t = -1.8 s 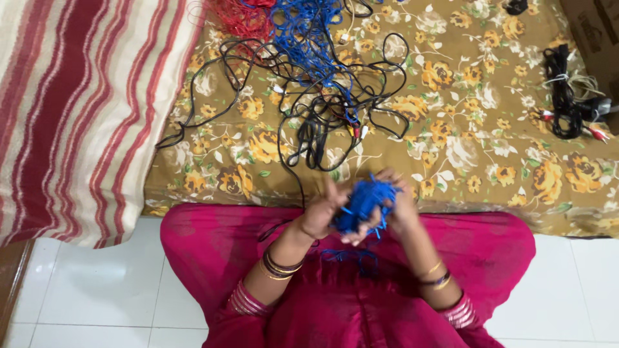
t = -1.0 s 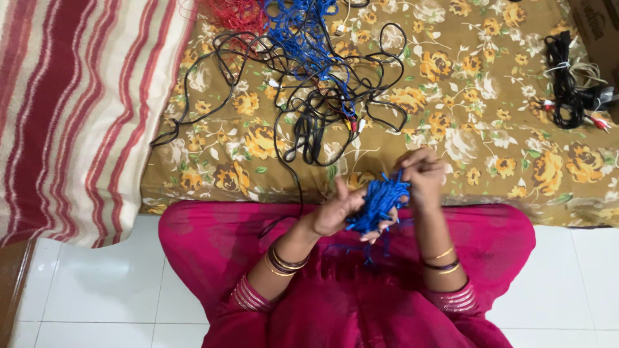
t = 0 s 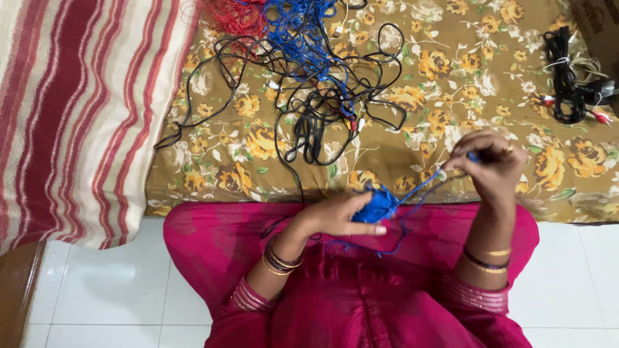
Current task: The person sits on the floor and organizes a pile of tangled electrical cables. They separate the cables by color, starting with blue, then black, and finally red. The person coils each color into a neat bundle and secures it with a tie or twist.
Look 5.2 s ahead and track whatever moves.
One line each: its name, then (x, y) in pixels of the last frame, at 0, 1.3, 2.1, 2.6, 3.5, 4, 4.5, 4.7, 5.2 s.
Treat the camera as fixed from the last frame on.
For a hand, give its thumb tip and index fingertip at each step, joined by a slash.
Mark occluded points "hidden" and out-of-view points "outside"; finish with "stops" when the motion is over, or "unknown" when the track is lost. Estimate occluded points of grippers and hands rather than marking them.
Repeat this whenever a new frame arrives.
blue wire bundle: (376, 205) (362, 179) (379, 186) (327, 136) (368, 180) (363, 181) (370, 171) (366, 179) (367, 187)
left hand: (384, 235)/(376, 216) (356, 197)/(371, 177) (373, 208)/(388, 198) (325, 139)/(336, 117) (355, 175)/(372, 180) (364, 180)/(366, 188) (366, 172)/(371, 154) (368, 204)/(375, 187) (360, 211)/(364, 199)
right hand: (450, 155)/(459, 148) (383, 196)/(380, 189) (398, 167)/(402, 161) (361, 206)/(358, 195) (387, 186)/(366, 145) (373, 186)/(365, 166) (381, 168)/(379, 150) (373, 179)/(371, 164) (417, 172)/(413, 169)

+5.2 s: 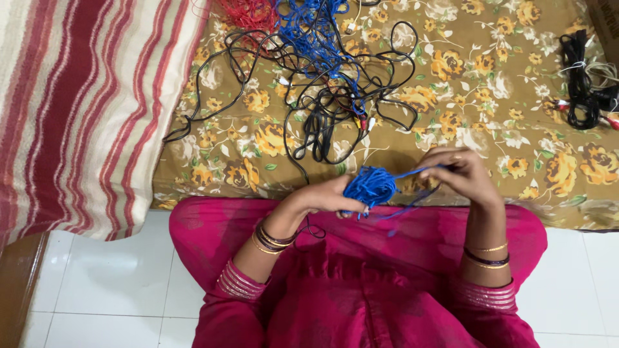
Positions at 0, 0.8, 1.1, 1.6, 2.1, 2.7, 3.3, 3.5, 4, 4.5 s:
blue wire bundle: (370, 187) (371, 157) (399, 194) (376, 142) (359, 134) (391, 152) (385, 144) (384, 140) (384, 148) (385, 154)
left hand: (363, 211)/(367, 199) (337, 152)/(344, 149) (381, 179)/(381, 180) (355, 153)/(359, 103) (360, 160)/(362, 149) (363, 153)/(378, 120) (381, 162)/(376, 130) (377, 161)/(378, 141) (398, 184)/(384, 156) (380, 155)/(373, 146)
right hand: (422, 172)/(418, 170) (390, 203)/(392, 195) (412, 160)/(420, 155) (363, 187)/(359, 196) (396, 189)/(393, 189) (404, 166)/(400, 163) (395, 145)/(398, 141) (404, 151)/(407, 145) (393, 150)/(420, 128) (394, 149)/(402, 146)

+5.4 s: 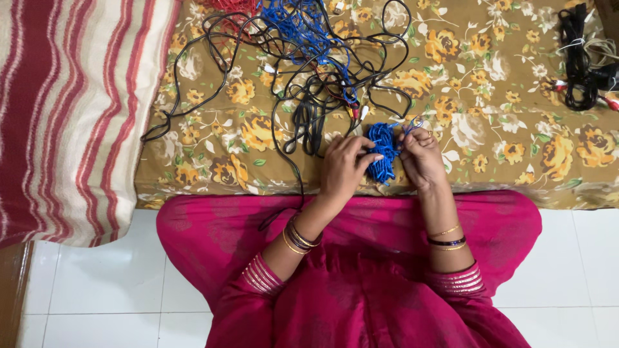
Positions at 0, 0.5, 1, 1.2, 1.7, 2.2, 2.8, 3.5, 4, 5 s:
blue wire bundle: (381, 153) (380, 157) (376, 157) (376, 158) (377, 157) (379, 157) (377, 165) stops
left hand: (382, 155)/(369, 148) (375, 147)/(372, 141) (368, 145)/(368, 138) (371, 143)/(368, 140) (363, 156)/(364, 150) (374, 159)/(369, 151) (374, 162)/(371, 159) (372, 165)/(369, 162) (373, 177)/(374, 171) (373, 170)/(371, 170)
right hand: (408, 136)/(408, 136) (391, 147)/(397, 141) (380, 153)/(379, 146) (377, 156)/(379, 146) (386, 149)/(390, 145) (388, 157)/(388, 151) (383, 176)/(381, 168) (380, 169)/(385, 156) (384, 177)/(382, 166) (387, 178)/(383, 173)

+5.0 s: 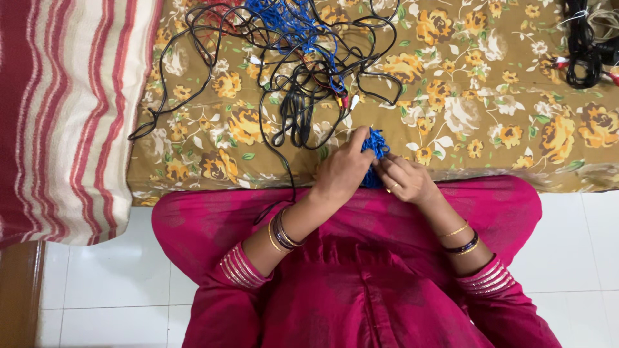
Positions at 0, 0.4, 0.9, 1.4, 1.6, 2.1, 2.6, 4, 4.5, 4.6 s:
blue wire bundle: (374, 155) (376, 154) (378, 156) (378, 156) (378, 158) (377, 160) (374, 160) (375, 161) (388, 154) (409, 148)
left hand: (367, 160)/(366, 159) (366, 157)/(364, 159) (361, 155)/(357, 158) (365, 157)/(362, 158) (362, 164)/(360, 152) (360, 158)/(366, 147) (369, 157)/(364, 153) (348, 159)/(346, 148) (367, 160)/(368, 146) (381, 159)/(383, 144)
right hand: (382, 167)/(378, 162) (382, 169)/(375, 162) (384, 181)/(374, 164) (385, 177)/(375, 165) (383, 179)/(373, 164) (380, 168)/(383, 153) (382, 173)/(374, 160) (363, 174)/(380, 135) (378, 157)/(391, 143) (399, 145)/(398, 135)

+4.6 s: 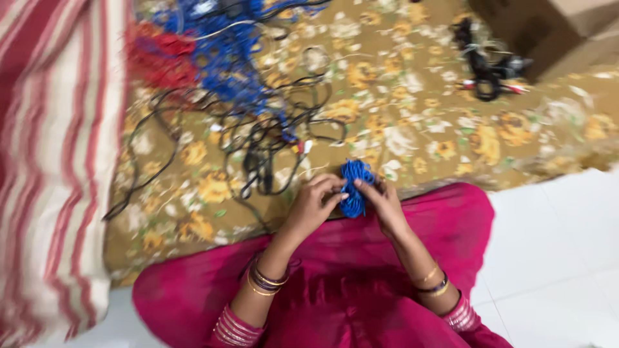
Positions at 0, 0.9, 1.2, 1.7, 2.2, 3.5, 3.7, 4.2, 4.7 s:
blue wire bundle: (355, 188) (493, 53) (486, 56) stops
black RCA cable with colored plugs: (260, 164) (260, 164) (260, 164) (278, 148) (314, 160) (313, 179) (315, 175) (320, 179) (330, 181)
left hand: (346, 197)/(344, 183) (456, 119)/(455, 104) (431, 125)/(430, 117) (312, 175)/(303, 163) (284, 168)/(283, 147) (278, 175)/(292, 171) (288, 172)/(300, 160) (278, 174)/(287, 170) (290, 171)/(291, 155)
right hand: (359, 181)/(357, 172) (472, 79)/(484, 65) (431, 93)/(443, 77) (321, 155)/(321, 135) (412, 169)/(408, 169) (346, 189)/(337, 171) (338, 196)/(326, 178) (337, 208)/(337, 195) (365, 173)/(364, 172)

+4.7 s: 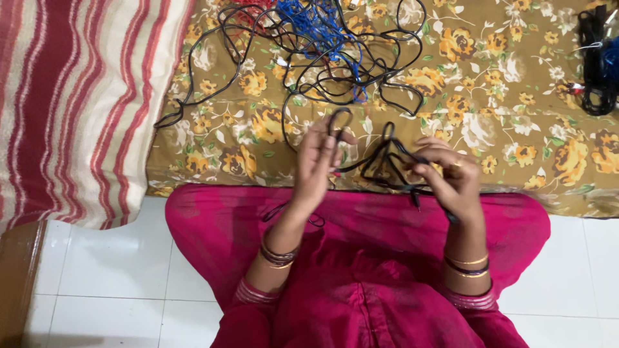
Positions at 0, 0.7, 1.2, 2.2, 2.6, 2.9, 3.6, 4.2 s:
black RCA cable with colored plugs: (372, 159) (359, 159) (314, 147) (385, 159) (377, 141) (360, 147) (354, 137) (297, 140)
left hand: (333, 138)/(338, 121) (352, 138)/(366, 128) (258, 107)/(273, 112) (366, 140)/(368, 142) (352, 136)/(353, 136) (353, 138)/(356, 133) (355, 136)/(357, 128) (284, 111)/(284, 102)
right hand: (415, 162)/(414, 161) (371, 181)/(381, 165) (424, 200)/(412, 180) (408, 179)/(410, 167) (470, 150)/(465, 142) (448, 147)/(460, 127) (375, 187)/(368, 175) (398, 202)/(391, 188)

